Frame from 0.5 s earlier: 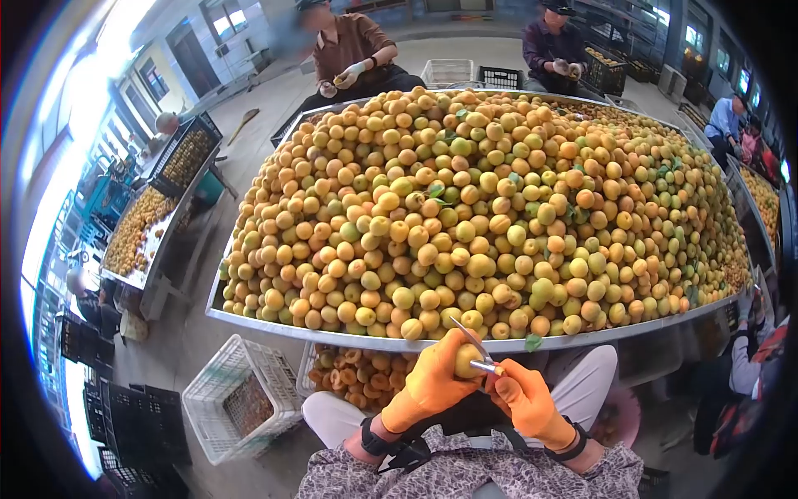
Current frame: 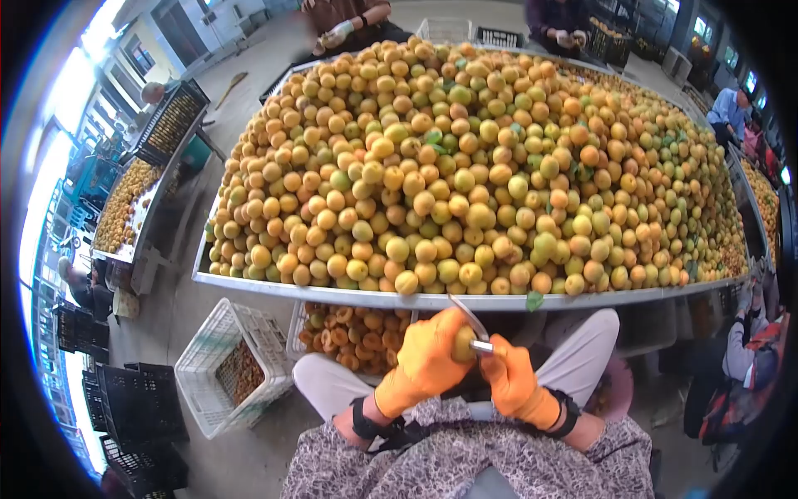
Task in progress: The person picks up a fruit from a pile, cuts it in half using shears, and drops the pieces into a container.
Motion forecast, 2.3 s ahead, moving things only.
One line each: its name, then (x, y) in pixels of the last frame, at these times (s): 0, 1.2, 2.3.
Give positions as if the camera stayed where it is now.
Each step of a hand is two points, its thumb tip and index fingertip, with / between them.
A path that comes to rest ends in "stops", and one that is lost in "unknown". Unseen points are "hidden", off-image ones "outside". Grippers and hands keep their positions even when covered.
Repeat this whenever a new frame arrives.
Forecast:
yellow apricot: (463, 344) (460, 338) (468, 384)
small curved metal cutting tool: (481, 338) (480, 357) (497, 383)
left hand: (479, 348)/(469, 322) (471, 365)/(475, 318) (481, 419)/(496, 361)
right hand: (483, 356)/(479, 358) (492, 380)/(493, 381) (488, 395)/(482, 386)

